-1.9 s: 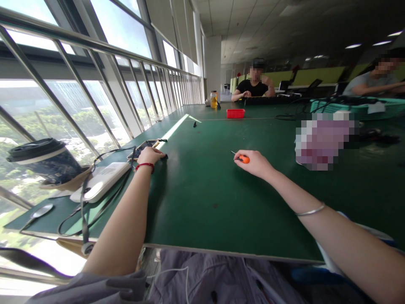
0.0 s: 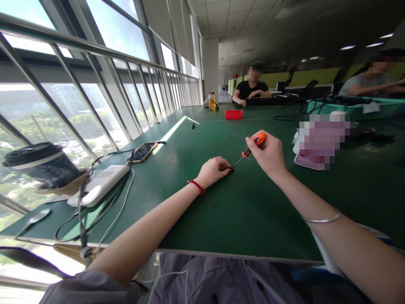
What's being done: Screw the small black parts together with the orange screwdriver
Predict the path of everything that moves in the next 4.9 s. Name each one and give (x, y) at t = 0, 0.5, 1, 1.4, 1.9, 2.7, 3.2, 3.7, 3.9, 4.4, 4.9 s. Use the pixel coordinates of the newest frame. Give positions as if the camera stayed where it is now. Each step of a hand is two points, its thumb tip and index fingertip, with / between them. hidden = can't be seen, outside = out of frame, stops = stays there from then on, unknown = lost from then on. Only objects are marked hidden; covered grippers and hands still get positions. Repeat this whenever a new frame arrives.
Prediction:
right hand: (247, 139)/(253, 147) (247, 144)/(251, 135) (247, 144)/(250, 134) (244, 141)/(249, 136) (242, 143)/(247, 137) (244, 143)/(250, 142) (246, 140)/(253, 143) (245, 141)/(252, 143) (247, 143)/(253, 136) stops

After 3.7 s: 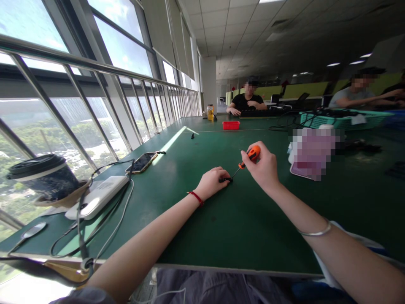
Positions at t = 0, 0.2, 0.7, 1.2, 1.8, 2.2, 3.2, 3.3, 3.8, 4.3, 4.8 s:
right hand: (242, 153)/(249, 155) (244, 155)/(250, 149) (244, 156)/(248, 146) (241, 156)/(247, 147) (238, 155)/(245, 150) (238, 156)/(246, 147) (236, 159)/(244, 148) stops

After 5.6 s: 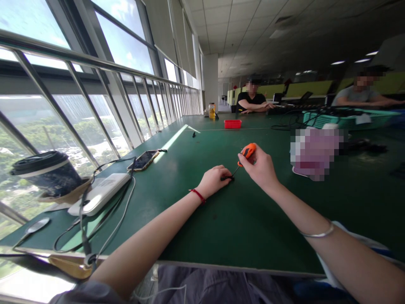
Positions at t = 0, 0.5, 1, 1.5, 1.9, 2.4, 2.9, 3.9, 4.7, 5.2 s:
orange and black screwdriver: (244, 158) (263, 135) (241, 144) (245, 160) (244, 160) (245, 160) (244, 160) (242, 164) (243, 165) (240, 158)
right hand: (239, 156)/(244, 156) (261, 135)/(263, 135) (255, 131)/(246, 142) (239, 151)/(246, 160) (237, 152)/(245, 162) (238, 152)/(246, 161) (238, 157)/(242, 154) (233, 160)/(236, 153) (231, 160)/(237, 153) (233, 161)/(240, 145)

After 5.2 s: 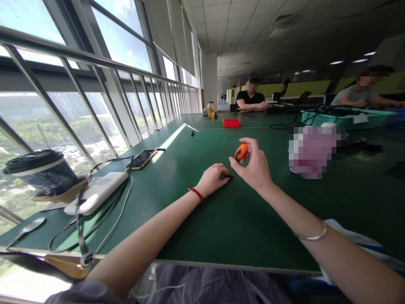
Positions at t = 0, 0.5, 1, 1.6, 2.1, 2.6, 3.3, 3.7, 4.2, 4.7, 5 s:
orange and black screwdriver: (239, 157) (235, 157) (239, 165) (239, 166) (235, 169) stops
right hand: (231, 159)/(238, 143) (231, 162)/(235, 145) (239, 155)/(241, 160) (242, 169)/(241, 165) (232, 174)/(231, 173) stops

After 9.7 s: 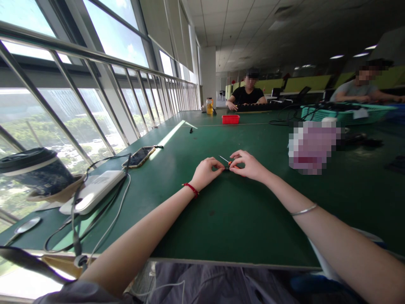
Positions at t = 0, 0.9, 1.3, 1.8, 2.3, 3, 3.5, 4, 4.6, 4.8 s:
orange and black screwdriver: (234, 167) (234, 167) (234, 167) (234, 167) (233, 166) (233, 166) (233, 166) (233, 167) (236, 158) (242, 150)
small black plastic part: (227, 168) (227, 169) (227, 168) (228, 170) (168, 159) (163, 162) (163, 162) (163, 163) (201, 165) (227, 172)
left hand: (223, 169)/(224, 170) (225, 170)/(225, 168) (224, 168)/(224, 167) (226, 172)/(226, 172) (170, 160)/(168, 159) (163, 160)/(160, 160) (165, 161)/(161, 162) (165, 159)/(160, 162) (201, 165)/(199, 166) (225, 173)/(224, 172)
right hand: (231, 169)/(231, 170) (230, 168)/(229, 168) (235, 164)/(235, 165) (233, 172)/(235, 169) (236, 172)/(235, 169) (236, 172)/(234, 169) (236, 172)/(234, 170) (236, 172)/(235, 170) (239, 162)/(239, 159) (241, 149)/(245, 148)

